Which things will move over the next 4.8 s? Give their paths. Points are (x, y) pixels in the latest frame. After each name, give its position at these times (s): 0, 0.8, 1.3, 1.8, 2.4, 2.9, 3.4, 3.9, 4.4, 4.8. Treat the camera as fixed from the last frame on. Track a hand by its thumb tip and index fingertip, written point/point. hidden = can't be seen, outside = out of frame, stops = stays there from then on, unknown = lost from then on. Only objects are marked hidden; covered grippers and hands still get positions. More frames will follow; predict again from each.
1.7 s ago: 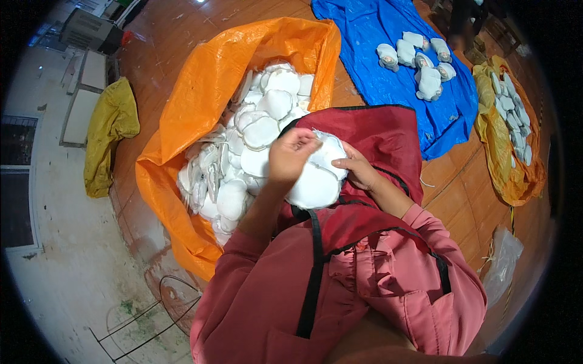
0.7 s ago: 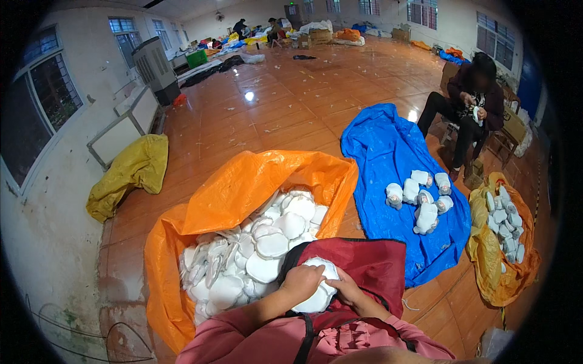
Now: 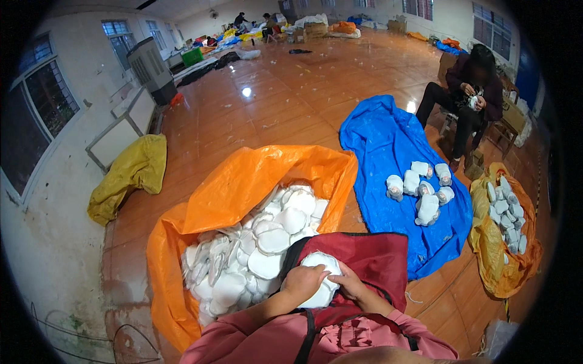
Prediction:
white fabric plush toy shell: (319, 279) (322, 265) (318, 257) (323, 247) (323, 249) (324, 251) (328, 252) (334, 249) (338, 255) (336, 257)
left hand: (329, 275)/(323, 270) (329, 284)/(325, 266) (313, 277)/(320, 260) (317, 261)/(311, 246) (321, 263)/(315, 248) (324, 267)/(317, 250) (330, 275)/(324, 253) (305, 260)/(304, 255) (316, 252)/(319, 251) (319, 251)/(318, 250)
right hand: (329, 277)/(326, 259) (338, 263)/(339, 249) (332, 253)/(330, 246) (336, 254)/(337, 239) (331, 258)/(331, 242) (333, 259)/(332, 242) (336, 255)/(334, 241) (352, 250)/(342, 246) (349, 257)/(334, 252) (347, 258)/(332, 253)

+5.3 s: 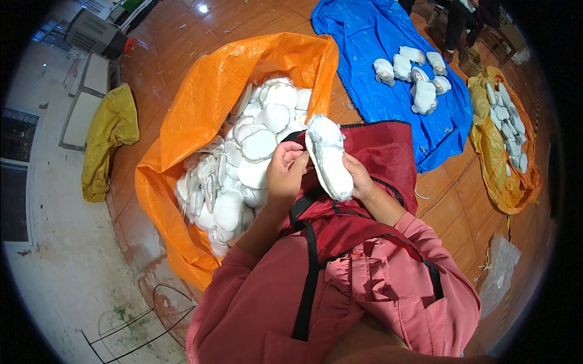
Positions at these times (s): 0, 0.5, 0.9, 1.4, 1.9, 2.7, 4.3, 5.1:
white fabric plush toy shell: (329, 157) (328, 158) (327, 159) (325, 161) (329, 159) (327, 160) (313, 169) (314, 176)
left hand: (304, 155)/(300, 147) (307, 156)/(299, 148) (306, 157)/(299, 149) (304, 161)/(298, 149) (307, 158)/(303, 150) (307, 160)/(303, 151) (289, 169)/(293, 156) (308, 172)/(307, 177)
right hand: (343, 155)/(324, 150) (342, 155)/(324, 151) (342, 156)/(324, 151) (341, 155)/(324, 152) (343, 155)/(325, 151) (342, 157)/(324, 151) (330, 168)/(319, 157) (320, 170)/(317, 174)

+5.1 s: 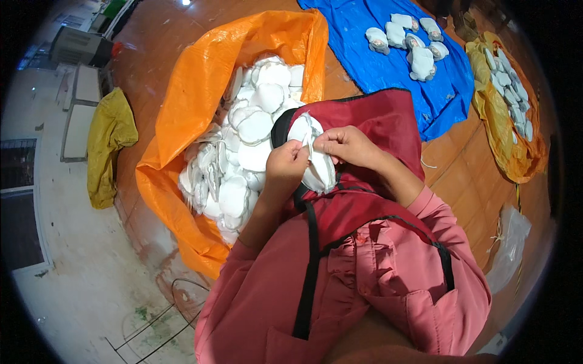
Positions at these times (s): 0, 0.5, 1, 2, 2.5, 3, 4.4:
white fabric plush toy shell: (312, 153) (315, 154) (317, 153) (322, 148) (308, 153) (310, 152) (328, 165)
left hand: (305, 150)/(305, 155) (310, 151)/(309, 155) (313, 151)/(310, 154) (339, 154)/(332, 155) (340, 162)/(333, 162) (338, 161)/(332, 159) (329, 150)/(332, 138)
right hand: (317, 147)/(315, 151) (319, 146)/(318, 153) (322, 144)/(319, 150) (334, 155)/(334, 149) (323, 151)/(318, 150) (321, 150)/(318, 148) (327, 153)/(319, 151)

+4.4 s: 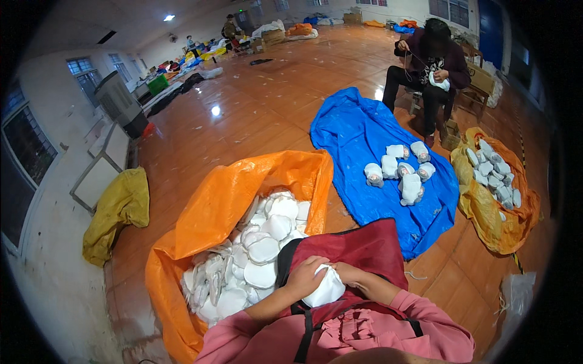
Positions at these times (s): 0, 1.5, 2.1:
left hand: (325, 271)/(327, 261) (312, 301)/(311, 287) (310, 303)/(304, 297)
right hand: (323, 275)/(316, 274) (310, 285)/(315, 275) (317, 289)/(317, 280)

